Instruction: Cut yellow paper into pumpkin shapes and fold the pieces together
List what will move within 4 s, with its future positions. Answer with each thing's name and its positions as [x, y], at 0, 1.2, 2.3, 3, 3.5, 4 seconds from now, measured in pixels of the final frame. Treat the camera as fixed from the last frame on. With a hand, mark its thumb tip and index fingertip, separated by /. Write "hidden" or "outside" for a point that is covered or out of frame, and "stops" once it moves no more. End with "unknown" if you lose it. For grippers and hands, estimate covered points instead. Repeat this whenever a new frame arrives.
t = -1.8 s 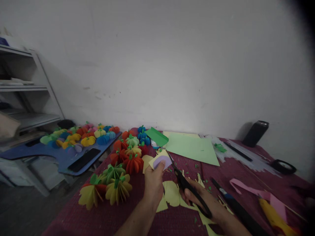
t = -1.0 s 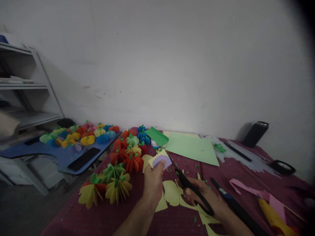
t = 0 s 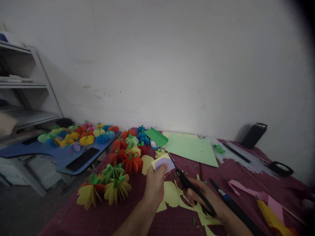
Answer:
black-handled scissors: [187, 182] [212, 193] [216, 197] [220, 197] [223, 198] [221, 201]
lilac paper template: [165, 165] [176, 174] [182, 184] [184, 188] [185, 191] [186, 194]
yellow paper piece with rounded outline: [160, 159] [173, 168] [178, 175] [180, 178] [180, 180] [181, 182]
left hand: [168, 163]/[166, 161] [178, 174]/[180, 173] [184, 186]/[186, 183] [185, 191]/[188, 187] [186, 194]/[190, 191] [187, 197]/[192, 193]
right hand: [186, 191]/[180, 189] [215, 206]/[209, 206] [219, 211]/[206, 203] [226, 216]/[216, 208] [229, 218]/[223, 212] [228, 221]/[213, 209]

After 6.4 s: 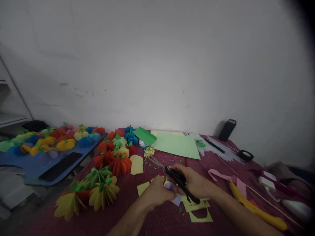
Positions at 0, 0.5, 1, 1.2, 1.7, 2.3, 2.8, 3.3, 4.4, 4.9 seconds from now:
black-handled scissors: [176, 178] [178, 170] [180, 167] [181, 165] [202, 200] [190, 190] [188, 188] [189, 187] [194, 191] [194, 191]
lilac paper template: [173, 193] [173, 185] [169, 175] [169, 176] [165, 175] [167, 178] [168, 178] [168, 179] [170, 185] [170, 185]
yellow paper piece with rounded outline: [168, 184] [170, 178] [167, 168] [167, 167] [166, 166] [168, 168] [168, 168] [167, 168] hidden hidden
left hand: [174, 195]/[175, 191] [178, 190]/[178, 189] [170, 171]/[171, 169] [168, 170]/[169, 171] [166, 168]/[166, 170] [169, 170]/[168, 173] [169, 170]/[168, 173] [170, 171]/[169, 172] [173, 178]/[171, 181] [173, 178]/[170, 181]
right hand: [178, 189]/[172, 177] [179, 183]/[174, 170] unknown

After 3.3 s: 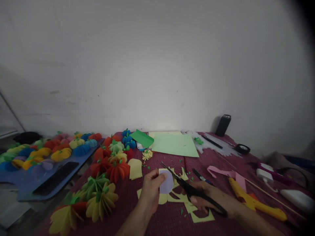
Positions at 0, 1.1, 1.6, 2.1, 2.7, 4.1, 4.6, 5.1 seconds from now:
black-handled scissors: [188, 188] [193, 191] [193, 191] [194, 191] [199, 189] [177, 167] [176, 169] [184, 192]
lilac paper template: [166, 182] [169, 188] [169, 187] [169, 188] [171, 189] [166, 179] [166, 182] [163, 181]
left hand: [167, 174]/[167, 174] [171, 180]/[169, 183] [171, 180]/[169, 183] [172, 180]/[168, 184] [173, 183]/[172, 183] [166, 172]/[166, 173] [168, 175]/[168, 176] [164, 173]/[162, 174]
right hand: [191, 201]/[184, 198] [200, 206]/[188, 199] [201, 205]/[188, 198] [200, 203]/[192, 201] [204, 203]/[200, 200] [170, 177]/[173, 164] [170, 178]/[170, 166] [189, 204]/[180, 202]

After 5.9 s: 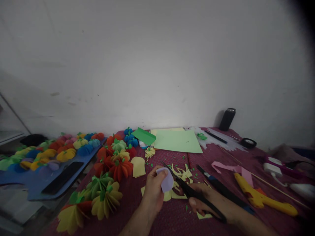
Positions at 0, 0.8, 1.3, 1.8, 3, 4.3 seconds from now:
black-handled scissors: [186, 189] [190, 171] [187, 166] [191, 163] [192, 166] [189, 172]
lilac paper template: [166, 180] [168, 176] [170, 180] [166, 182] [166, 189] [170, 196]
yellow paper piece with rounded outline: hidden [174, 174] [175, 174] [176, 168] [172, 176] [180, 185]
left hand: [167, 171]/[164, 173] [167, 168]/[167, 168] [172, 172]/[171, 170] [171, 172]/[163, 162] [173, 171]/[169, 169] [182, 180]/[180, 178]
right hand: [189, 202]/[180, 195] [187, 183]/[184, 174] [180, 177]/[180, 167] [183, 169]/[183, 161] [188, 177]/[184, 168] [184, 181]/[184, 168]

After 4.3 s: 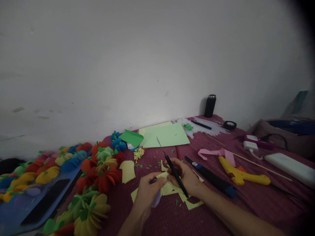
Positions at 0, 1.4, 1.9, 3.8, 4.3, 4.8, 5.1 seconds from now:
black-handled scissors: [172, 168] [178, 190] [177, 189] [188, 185] [184, 169] [168, 159] [171, 156]
lilac paper template: [156, 197] [150, 195] [151, 194] [153, 197] [148, 190] [146, 190] [149, 192]
yellow paper piece with rounded outline: [165, 184] [160, 184] [160, 183] [162, 187] [157, 176] [156, 169] [160, 167]
left hand: [166, 178]/[166, 176] [157, 173]/[156, 180] [157, 173]/[156, 179] [162, 176]/[159, 182] [152, 170]/[151, 177] [149, 169]/[150, 176] [153, 170]/[152, 166]
right hand: [168, 179]/[167, 165] [185, 203]/[176, 196] [183, 202]/[178, 198] [192, 201]/[191, 199] [182, 180]/[180, 173] [162, 169]/[165, 158] [165, 167]/[166, 154]

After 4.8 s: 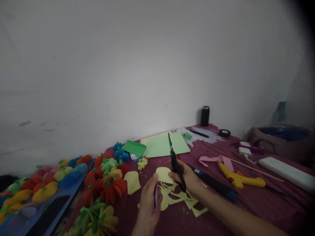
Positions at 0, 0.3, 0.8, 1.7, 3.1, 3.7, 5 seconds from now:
black-handled scissors: [175, 163] [176, 161] [180, 163] [180, 178] stops
lilac paper template: [156, 196] [159, 198] [156, 195] [152, 199] [148, 188] [159, 183] [160, 188]
yellow paper piece with rounded outline: [164, 175] [166, 173] [160, 171] [164, 185] [160, 199] [164, 201] [164, 201]
left hand: [157, 175]/[158, 182] [161, 176]/[159, 173] [157, 175]/[157, 175] [159, 180]/[158, 186] [144, 174]/[144, 169] [146, 172]/[145, 164] unknown
right hand: [169, 174]/[171, 164] [172, 172]/[171, 161] [176, 167]/[174, 164] [168, 176]/[167, 174] [166, 202]/[156, 194] [159, 186]/[162, 187] [163, 187]/[164, 188]

